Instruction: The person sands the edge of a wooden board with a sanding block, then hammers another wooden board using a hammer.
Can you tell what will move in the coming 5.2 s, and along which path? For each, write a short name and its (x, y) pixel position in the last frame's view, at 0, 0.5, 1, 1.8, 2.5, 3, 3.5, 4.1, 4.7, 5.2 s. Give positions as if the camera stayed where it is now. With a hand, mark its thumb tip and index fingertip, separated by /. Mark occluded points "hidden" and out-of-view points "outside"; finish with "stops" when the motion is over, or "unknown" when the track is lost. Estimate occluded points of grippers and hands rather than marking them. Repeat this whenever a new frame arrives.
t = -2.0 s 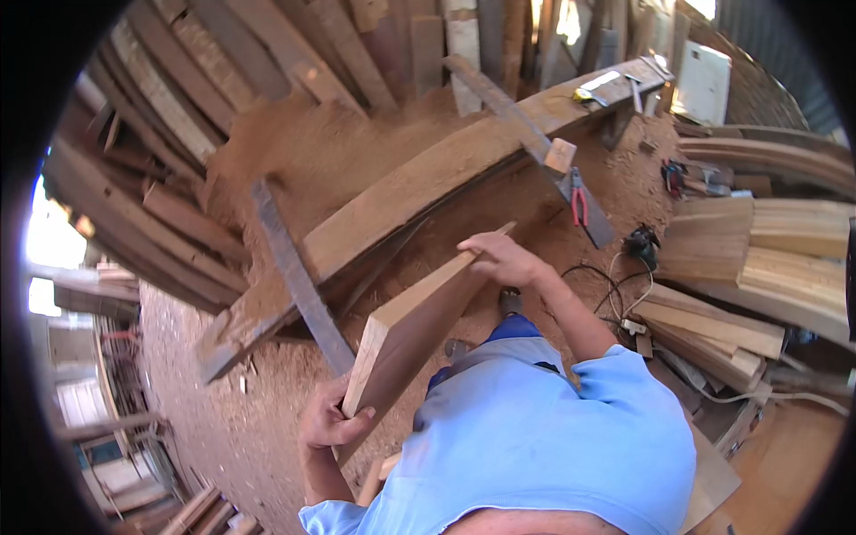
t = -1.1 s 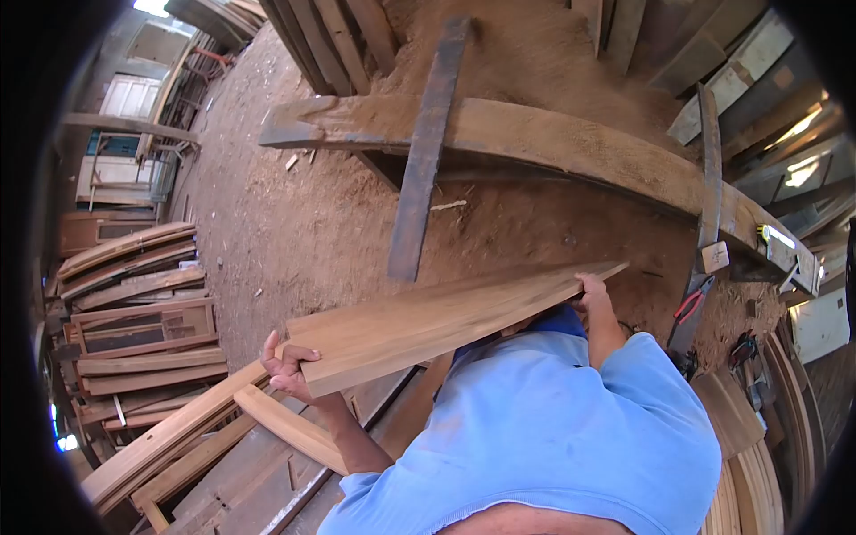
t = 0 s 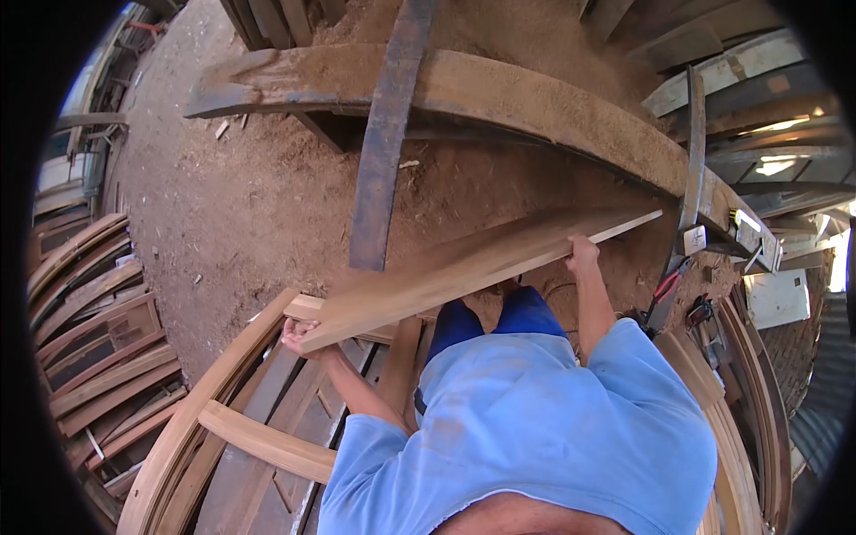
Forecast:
wide light wooden board: (468, 267) (452, 264) (475, 266) (525, 259) (531, 285) (556, 332) (593, 352) (553, 333) (548, 342) (561, 322)
wooden sanding block: (694, 239) (694, 239) (694, 239) (697, 236) (637, 250) (622, 275) (630, 313) (532, 350) (505, 373) (594, 306)
left hand: (283, 338)/(290, 319) (277, 327)/(286, 311) (279, 336)/(292, 323) (289, 366)/(305, 353) (334, 327)/(354, 313) (439, 392)/(433, 334) (468, 391)/(501, 367) (465, 368)/(510, 302) (428, 415)/(503, 297) (458, 389)/(509, 322)
right hand: (569, 234)/(574, 233) (544, 237)/(549, 234) (559, 238)/(561, 240) (684, 229)/(703, 244) (632, 247)/(647, 251) (639, 279)/(629, 265) (629, 319)/(635, 306) (544, 378)/(564, 336) (507, 380)/(541, 349) (594, 301)/(612, 295)

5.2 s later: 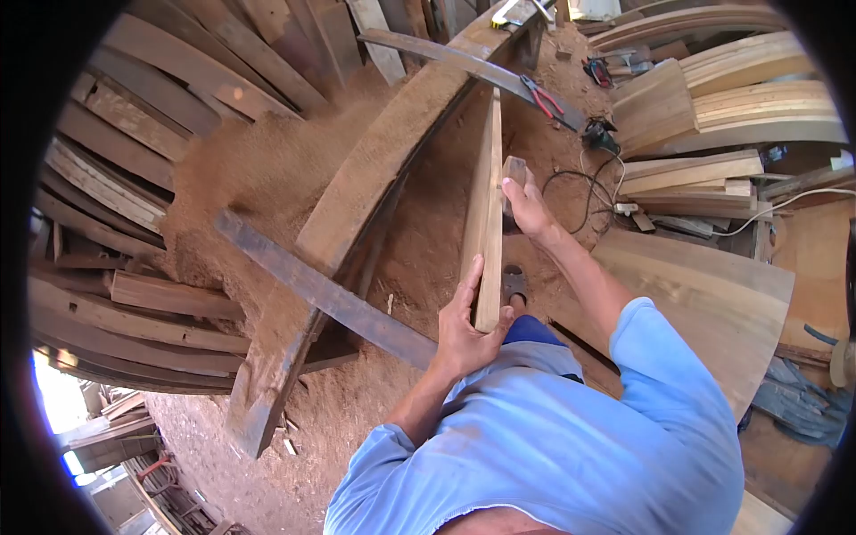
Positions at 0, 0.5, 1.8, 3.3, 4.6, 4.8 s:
wide light wooden board: (487, 214) (482, 215) (478, 236) (466, 279) (469, 243) (467, 226)
wooden sanding block: (514, 181) (507, 190) (485, 162) (485, 194) (480, 222) (472, 224)
left hand: (521, 313)/(476, 255) (489, 332)/(471, 275) (494, 387)/(477, 372) (469, 429)/(452, 405) (462, 326)/(451, 318) (456, 324)/(446, 319)
right hand: (505, 180)/(511, 162) (498, 192)/(500, 182) (478, 158)/(488, 149) (471, 195)/(480, 186) (471, 226)/(486, 209) (466, 225)/(481, 210)

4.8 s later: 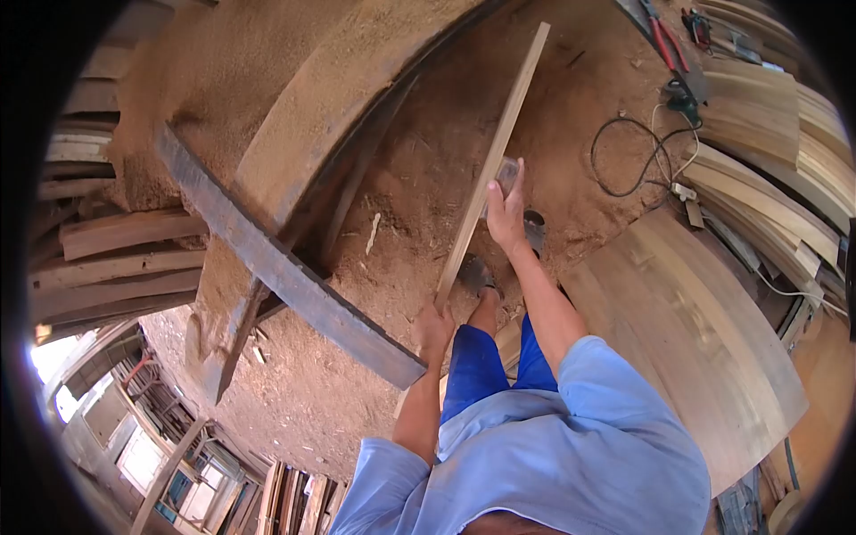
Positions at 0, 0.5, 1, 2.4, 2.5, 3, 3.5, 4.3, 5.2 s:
wide light wooden board: (494, 167) (505, 175) (520, 147) (514, 131) (513, 127) (523, 63) (548, 82) (550, 74) (537, 91)
wooden sanding block: (503, 182) (546, 144) (559, 118) (581, 34) (591, 49) (585, 82) (584, 67) (555, 87) (633, 10)
left hand: (446, 305)/(435, 292) (466, 308)/(449, 294) (503, 224)/(489, 207) (493, 220)/(476, 204) (492, 212)/(474, 197) (527, 80)/(511, 78) (563, 103)/(542, 79) (571, 92)/(547, 78) (546, 118)/(529, 101)
right hand: (494, 184)/(523, 162) (534, 140)/(560, 128) (546, 118)/(565, 103) (573, 20)/(580, 26) (584, 41)/(586, 44) (582, 68)/(581, 75) (581, 50)/(570, 60) (547, 68)/(538, 80) (649, 12)/(613, 9)

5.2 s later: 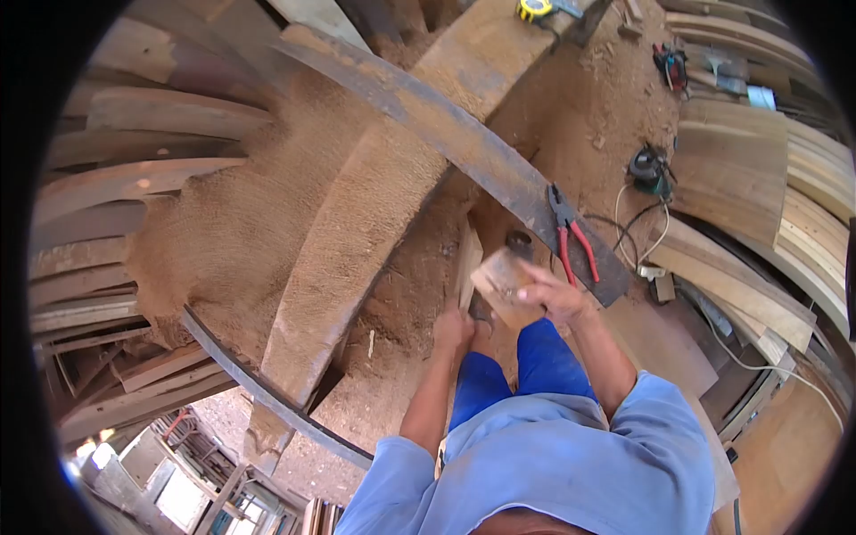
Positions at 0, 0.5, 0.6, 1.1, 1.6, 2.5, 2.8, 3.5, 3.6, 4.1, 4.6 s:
wide light wooden board: (463, 284) (461, 306) (458, 312) (447, 303) (446, 305) (426, 333) (434, 331) (419, 327) (417, 331) (410, 323) (419, 341)
wooden sanding block: (508, 286) (477, 60) stops
red-handled pliers: (570, 234) (570, 234) (570, 234) (563, 233) (565, 222) (455, 122) (468, 128) (468, 128) (468, 128) (468, 128) (460, 123)
dark narrow wooden plank: (461, 140) (461, 140) (461, 140) (454, 133) (454, 136) (418, 110) (438, 124) (438, 124) (438, 124) (433, 126) (430, 120)
left hand: (467, 317)/(456, 295) (462, 340)/(451, 321) (459, 340)/(448, 323) (453, 331)/(441, 322) (451, 329)/(439, 322) (424, 349)/(410, 343) (427, 353)/(412, 347) (408, 354)/(399, 352) (407, 356)/(396, 350) (399, 341)/(371, 326) (487, 275)/(467, 255)
right hand: (522, 293)/(498, 265) (484, 79)/(485, 78) (491, 96)/(494, 90) (558, 243)/(584, 197) (570, 234)/(576, 201) (457, 184)/(454, 153) (439, 269)/(463, 244) (409, 271)/(425, 269) (413, 271)/(429, 273) (501, 227)/(512, 202) (483, 149)/(495, 123)

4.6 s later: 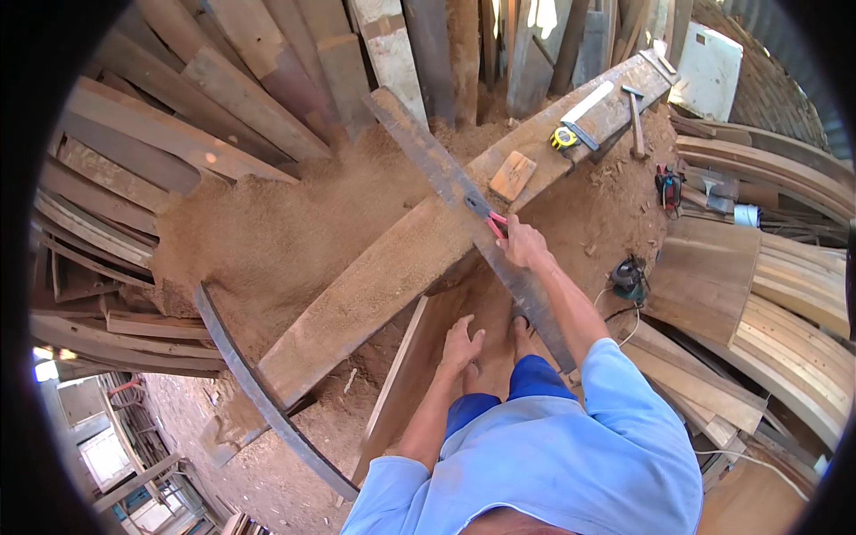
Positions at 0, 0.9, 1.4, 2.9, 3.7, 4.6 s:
red-handled pliers: (490, 218) (553, 160) stops
dark narrow wooden plank: (471, 211) (468, 204) (466, 204) (459, 202) (494, 272) (434, 321)
left hand: (482, 333)/(469, 316) (520, 290)/(522, 301) (518, 290)/(524, 304) (520, 309)/(520, 308) (484, 310)/(504, 311) (466, 381)/(486, 385)
right hand: (502, 242)/(514, 225) (550, 318)/(562, 315) (547, 319)/(562, 318) (547, 317)/(553, 319) (526, 374)/(537, 375) (486, 335)/(490, 330)

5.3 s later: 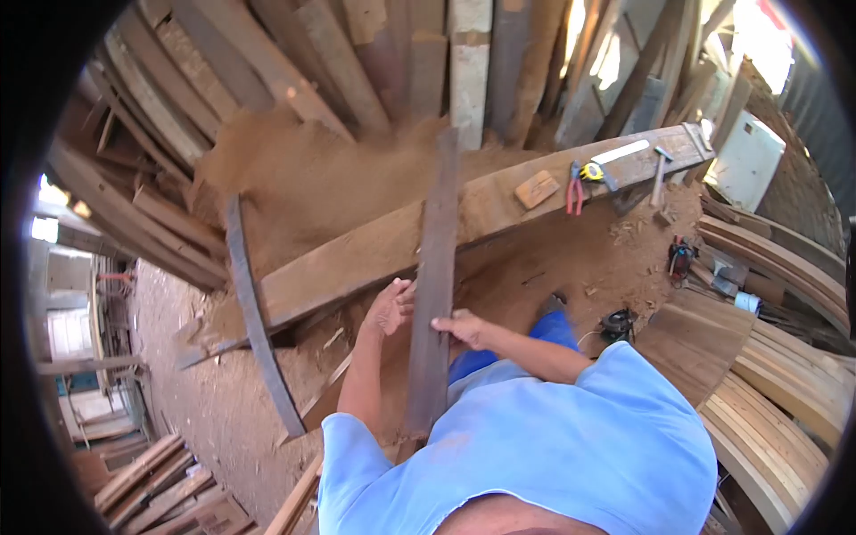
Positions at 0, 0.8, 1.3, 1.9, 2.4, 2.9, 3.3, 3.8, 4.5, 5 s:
dark narrow wooden plank: (436, 274) (479, 257) (512, 242) (492, 260) (483, 262) stops
wooden-handled hammer: (659, 173) (657, 170) (652, 154) (535, 238) (535, 238) (523, 254) (524, 257) (520, 259) stops
left hand: (395, 280)/(411, 286) (486, 300)/(467, 289) (520, 275)/(521, 259) (489, 292)/(501, 272) (480, 295)/(491, 276) (474, 295)/(487, 276) (472, 296)/(484, 273) stops
right hand: (431, 318)/(429, 323) (642, 193)/(649, 197) (628, 181)/(628, 185) (558, 263)/(546, 239) (545, 266)/(545, 251) (539, 275)/(541, 265) (536, 275)/(545, 271) (539, 274)/(547, 270) (532, 280)/(542, 274) (533, 284)/(542, 281)

